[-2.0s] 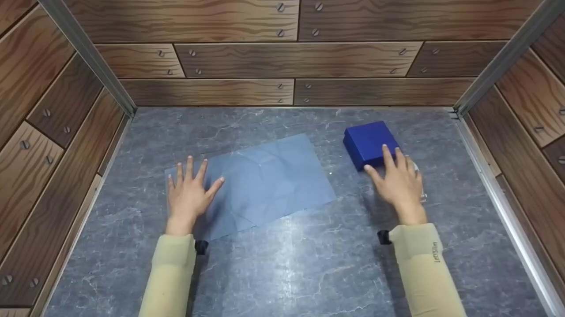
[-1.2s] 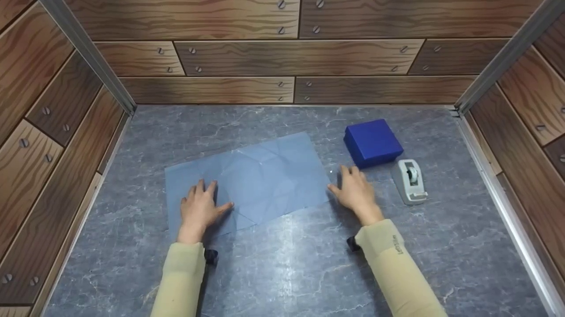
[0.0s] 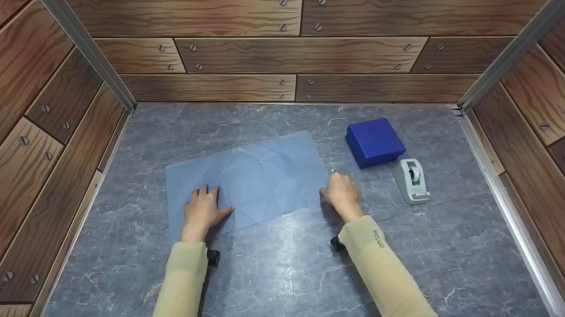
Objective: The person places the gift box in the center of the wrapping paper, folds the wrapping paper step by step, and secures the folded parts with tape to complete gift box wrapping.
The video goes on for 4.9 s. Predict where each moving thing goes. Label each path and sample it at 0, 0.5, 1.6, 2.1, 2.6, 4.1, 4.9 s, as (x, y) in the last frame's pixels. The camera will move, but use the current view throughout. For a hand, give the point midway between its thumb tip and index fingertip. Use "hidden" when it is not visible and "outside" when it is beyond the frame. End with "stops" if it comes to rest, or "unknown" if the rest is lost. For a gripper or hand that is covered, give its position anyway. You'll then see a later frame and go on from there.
light blue wrapping paper: (252, 184) (251, 184) (254, 186) (255, 186) (257, 187) (283, 199) (284, 201)
right hand: (332, 190) (333, 187) (339, 184) (339, 186) (342, 188) (368, 209) (346, 200)

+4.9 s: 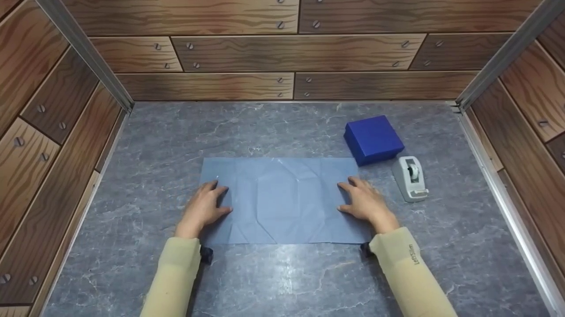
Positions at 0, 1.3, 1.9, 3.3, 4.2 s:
blue gift box: (373, 140) (373, 140) (373, 139) (363, 133) (338, 134)
left hand: (239, 200) (262, 186) (289, 178) (320, 201) (316, 165)
right hand: (345, 198) (383, 161) (396, 147) (381, 141) (360, 141)

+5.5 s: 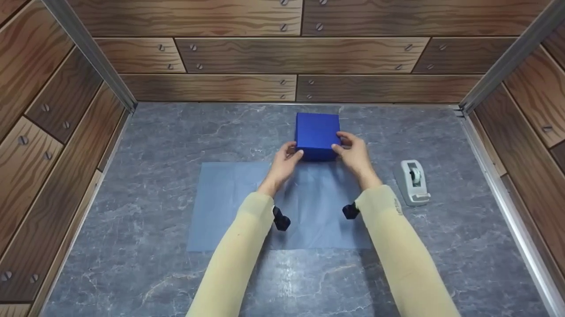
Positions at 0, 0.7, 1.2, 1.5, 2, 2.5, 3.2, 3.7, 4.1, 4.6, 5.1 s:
blue gift box: (318, 137) (310, 142) (305, 156) (298, 167) (289, 180) (288, 185) (288, 185) (297, 180) (306, 175) stops
light blue wrapping paper: (280, 205) (280, 205) (280, 205) (280, 205) (280, 205) (280, 205) (280, 205) (289, 209) (298, 203) (297, 211) (297, 211)
left hand: (307, 151) (297, 154) (292, 168) (284, 177) (276, 191) (275, 194) (266, 199) (274, 197) (282, 193) (283, 178) (295, 177)
right hand: (341, 144) (338, 152) (333, 169) (326, 178) (318, 192) (316, 196) (324, 198) (336, 203) (345, 198) (343, 180) (335, 180)

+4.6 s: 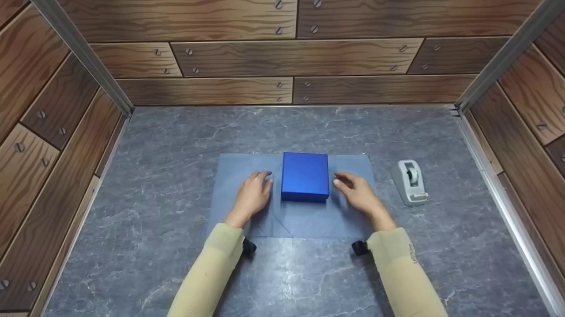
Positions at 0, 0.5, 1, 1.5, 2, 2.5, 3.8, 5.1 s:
blue gift box: (305, 176) (305, 176) (294, 183) (292, 189) (294, 189) (293, 188) (294, 187) (297, 184)
left hand: (281, 180) (292, 178) (282, 187) (281, 192) (281, 192) (281, 190) (282, 190) (271, 200)
right hand: (341, 181) (332, 181) (323, 187) stops

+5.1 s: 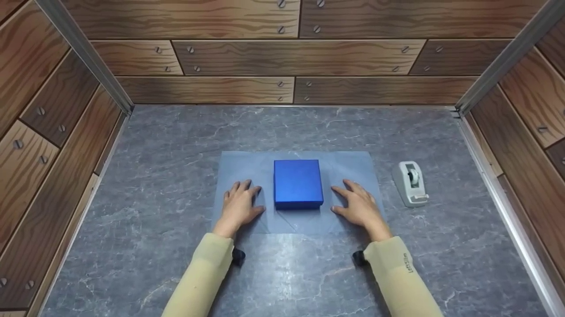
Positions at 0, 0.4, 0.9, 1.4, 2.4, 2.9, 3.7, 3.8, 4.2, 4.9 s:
blue gift box: (298, 184) (298, 184) (298, 184) (298, 184) (298, 184) (298, 184) (297, 184) (297, 184) (288, 184) (284, 183)
light blue wrapping paper: (298, 212) (298, 212) (298, 212) (297, 212) (297, 212) (297, 212) (293, 212) (293, 212) (294, 210) (296, 200)
left hand: (271, 200) (271, 200) (271, 200) (271, 200) (281, 186) (286, 188) stops

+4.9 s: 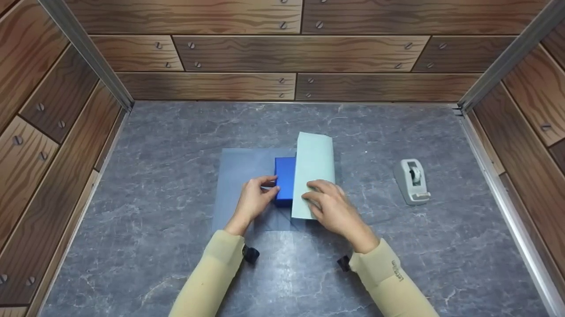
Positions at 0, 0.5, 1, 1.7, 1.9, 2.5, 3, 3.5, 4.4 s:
blue gift box: (285, 180) (278, 173) (277, 172) (277, 172) (277, 173) (277, 172) (277, 172) (277, 172) (277, 179)
light blue wrapping paper: (298, 198) (291, 188) stops
left hand: (287, 185) (290, 184) (290, 186) (289, 185) (289, 182) (289, 181) (289, 180) (289, 180) (237, 171)
right hand: (313, 203) (303, 210) (317, 192) (322, 181) stops

